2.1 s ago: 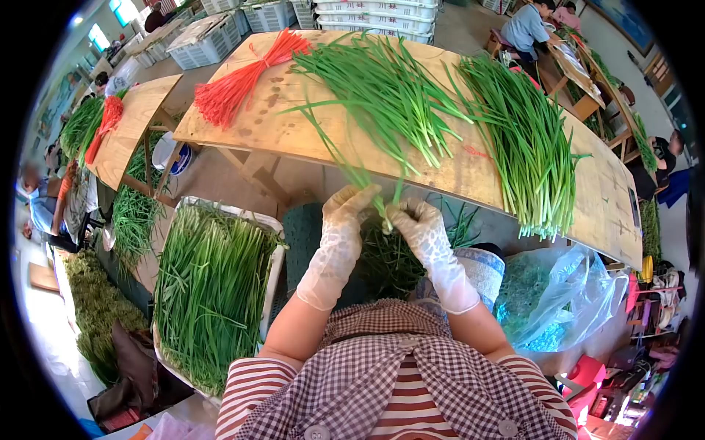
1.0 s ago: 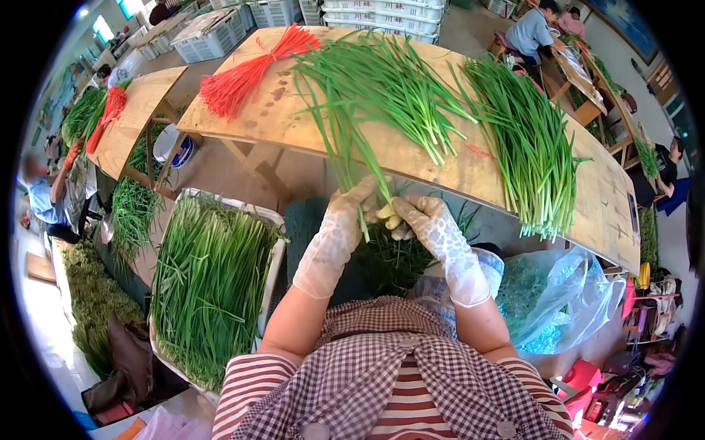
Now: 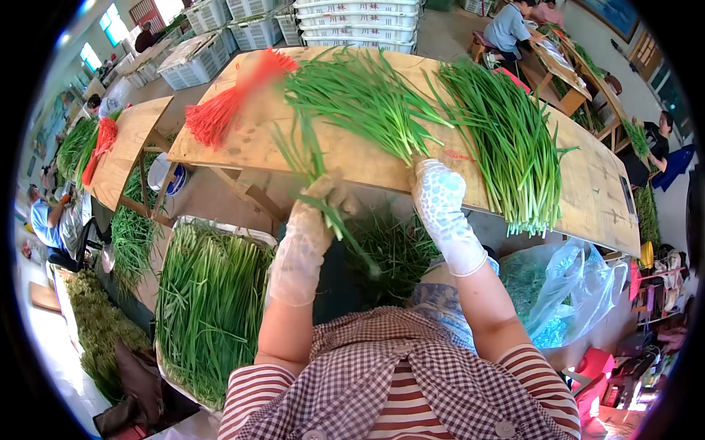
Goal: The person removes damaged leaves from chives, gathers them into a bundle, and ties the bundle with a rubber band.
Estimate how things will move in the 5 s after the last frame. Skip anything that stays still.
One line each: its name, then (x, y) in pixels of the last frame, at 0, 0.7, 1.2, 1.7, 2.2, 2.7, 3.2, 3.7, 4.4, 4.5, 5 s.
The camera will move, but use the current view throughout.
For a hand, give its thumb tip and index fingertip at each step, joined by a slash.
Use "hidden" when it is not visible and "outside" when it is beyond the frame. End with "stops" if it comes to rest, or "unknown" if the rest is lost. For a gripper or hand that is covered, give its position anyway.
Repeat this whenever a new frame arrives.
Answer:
small bunch of green chives: (311, 167) (340, 183) (303, 166) (332, 193) (316, 185) (324, 194) (292, 177) (300, 188) (324, 187) (317, 183) (300, 144)
left hand: (326, 177)/(336, 182) (377, 203)/(378, 203) (334, 166)/(340, 179) (369, 201)/(374, 211) (354, 194)/(362, 196) (365, 212)/(363, 215) (319, 180)/(333, 183) (334, 193)/(339, 191) (360, 208)/(357, 205) (355, 205)/(351, 203) (307, 157)/(326, 156)
right hand: (411, 173)/(422, 167) (384, 220)/(386, 213) (405, 155)/(416, 158) (388, 226)/(389, 223) (409, 264)/(417, 265) (372, 228)/(373, 225) (390, 174)/(398, 173) (397, 197)/(386, 205) (373, 214)/(370, 216) (371, 231)/(370, 231) (357, 239)/(356, 231)

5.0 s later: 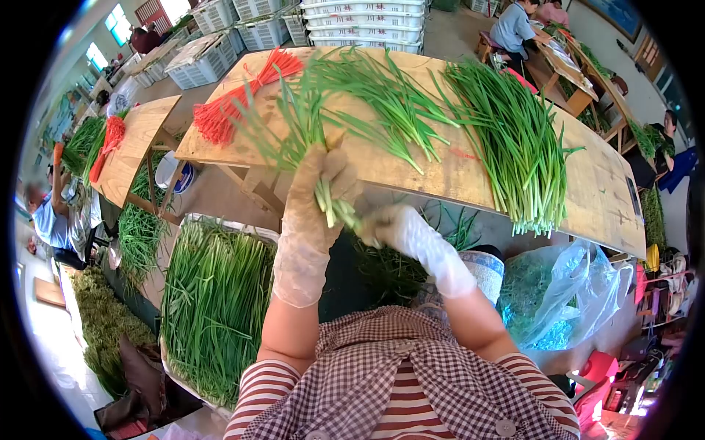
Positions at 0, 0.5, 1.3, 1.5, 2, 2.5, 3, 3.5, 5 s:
small bunch of green chives: (306, 141) (332, 177) (314, 168) (330, 171) (303, 162) (307, 157) (311, 164) (332, 174) (304, 150)
left hand: (312, 153)/(332, 153) (372, 191)/(369, 190) (342, 176)/(347, 176) (372, 185)/(367, 183) (342, 173)/(339, 169) (335, 172)/(346, 162) (353, 181)/(358, 182) (382, 200)/(375, 197) (315, 167)/(317, 173)
right hand: (363, 237)/(362, 229) (390, 216)/(399, 213) (423, 145)/(434, 148) (393, 221)/(403, 214) (410, 272)/(412, 267) (404, 152)/(408, 156) (426, 142)/(425, 146) (402, 209)/(397, 213) (421, 271)/(431, 267)

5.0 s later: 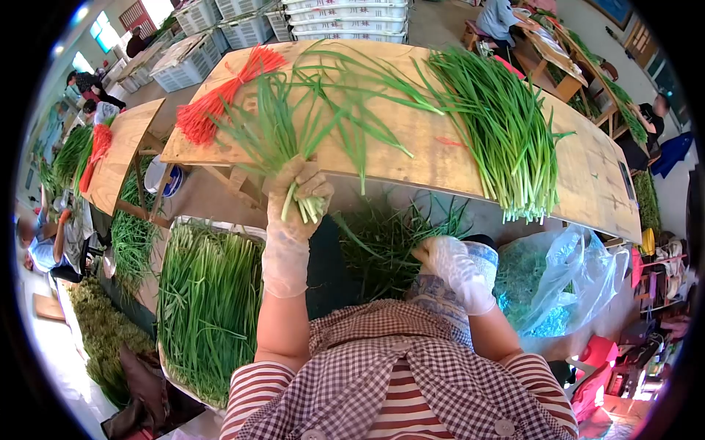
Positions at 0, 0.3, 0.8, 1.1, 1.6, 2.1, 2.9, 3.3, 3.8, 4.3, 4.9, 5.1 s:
small bunch of green chives: (281, 145) (278, 151) (317, 140) (309, 144) (318, 157) (318, 159) (346, 171) (344, 168) (312, 158) (365, 67) (344, 123) (334, 117)
left hand: (293, 162)/(295, 168) (320, 167)/(327, 164) (358, 170)/(359, 165) (349, 173)/(348, 175) (358, 185)/(358, 179) (365, 192)/(358, 182) (383, 217)/(372, 206) (377, 218)/(373, 208) (354, 209)/(354, 193) (382, 131)/(375, 112) (384, 141)/(390, 136) (373, 138)/(382, 128)
right hand: (411, 263)/(421, 258) (363, 194)/(354, 197) (388, 174)/(401, 169) (441, 111)/(441, 111) (388, 202)/(380, 205) (396, 245)/(398, 241) (415, 225)/(419, 217) (414, 224)/(414, 217) (388, 203)/(399, 168) (345, 125)/(367, 84) (426, 165)/(442, 141) (392, 197)/(400, 186)

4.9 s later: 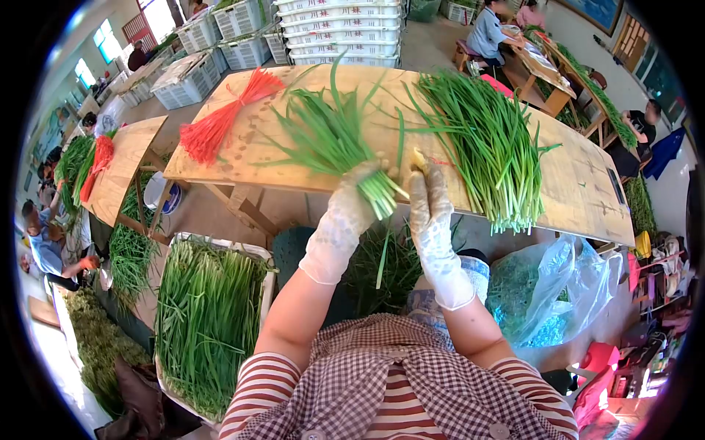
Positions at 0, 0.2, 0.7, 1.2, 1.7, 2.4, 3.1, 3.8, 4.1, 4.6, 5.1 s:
small bunch of green chives: (339, 145) (330, 140) (363, 203) (381, 76) (379, 131) (443, 129) (507, 140) hidden hidden hidden hidden
left hand: (376, 161)/(381, 157) (366, 159)/(374, 150) (391, 275)/(388, 246) (393, 149)/(392, 128) (406, 146)/(409, 137) (472, 155)/(471, 144) (509, 159)/(514, 148) (537, 181)/(539, 175) (537, 181)/(537, 176) (546, 174)/(546, 167) (430, 163)/(427, 154)
right hand: (413, 183)/(428, 160) (384, 214)/(392, 204) (360, 245)/(368, 224) (350, 127)/(371, 102) (427, 173)/(427, 149) (460, 230)/(489, 171) (519, 183)/(520, 192) (552, 179)/(550, 170) (539, 179)/(537, 176) (557, 175)/(550, 175) (546, 173)/(546, 166)

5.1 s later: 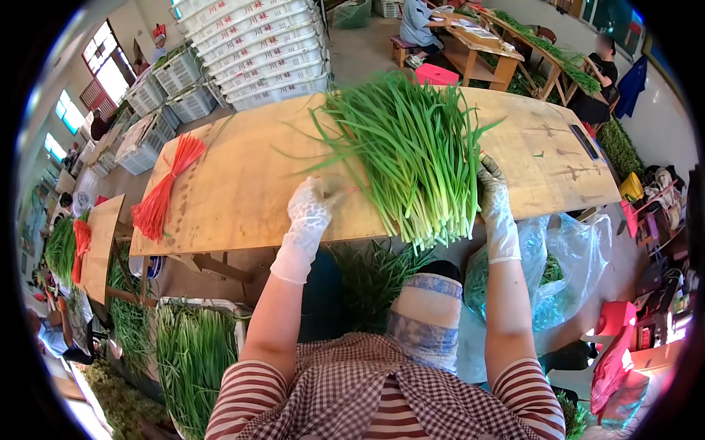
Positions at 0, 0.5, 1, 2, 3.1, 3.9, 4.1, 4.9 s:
large bundle of green chives: (413, 159) (414, 156) (401, 153) (393, 149) (379, 145) (371, 143) stops
red rubber band: (342, 191) hidden hidden hidden (341, 160) hidden hidden hidden
left hand: (337, 193)/(333, 184) (374, 148)/(374, 154) (442, 164)/(420, 156) (311, 176)/(307, 172) (353, 167)/(333, 143) (353, 168)/(336, 150) (351, 167)/(334, 151) (349, 173)/(335, 161)
right hand: (477, 162)/(476, 154) (467, 141)/(465, 139) (448, 152)/(445, 147) (403, 147)/(414, 118) (344, 156)/(346, 149) (351, 163)/(348, 156) (349, 163)/(350, 161) (357, 169)/(357, 162)

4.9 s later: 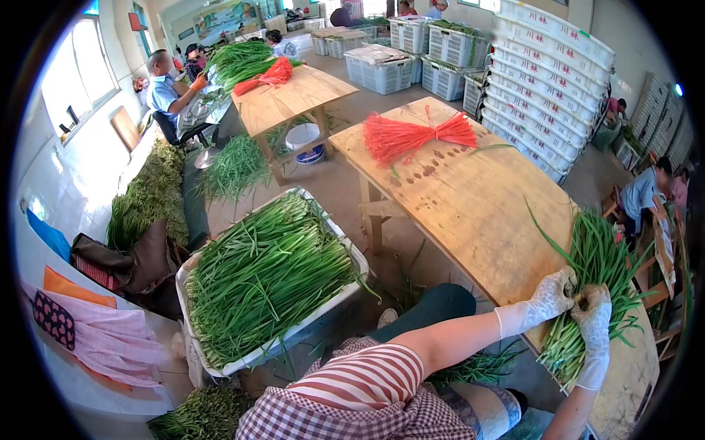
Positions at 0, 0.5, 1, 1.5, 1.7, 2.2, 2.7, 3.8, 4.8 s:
large bundle of green chives: (589, 291) (593, 297) (594, 301) (597, 299) (591, 288) (587, 289) (588, 291) (602, 317) (610, 316)
left hand: (570, 300)/(572, 284) (566, 290)/(566, 278) (569, 293)/(571, 281) (572, 299)/(571, 291) (571, 301)/(570, 293) (570, 298)/(568, 293) (569, 296)/(570, 290) (577, 282)/(575, 286) (625, 318)/(616, 305)
right hand: (577, 304)/(582, 301) (584, 299)/(588, 298) (583, 300)/(587, 299) (583, 299)/(585, 296) (581, 297)/(583, 294) (581, 299)/(581, 291) (586, 294)/(590, 288) (608, 354)/(607, 354) (616, 331)/(620, 326)

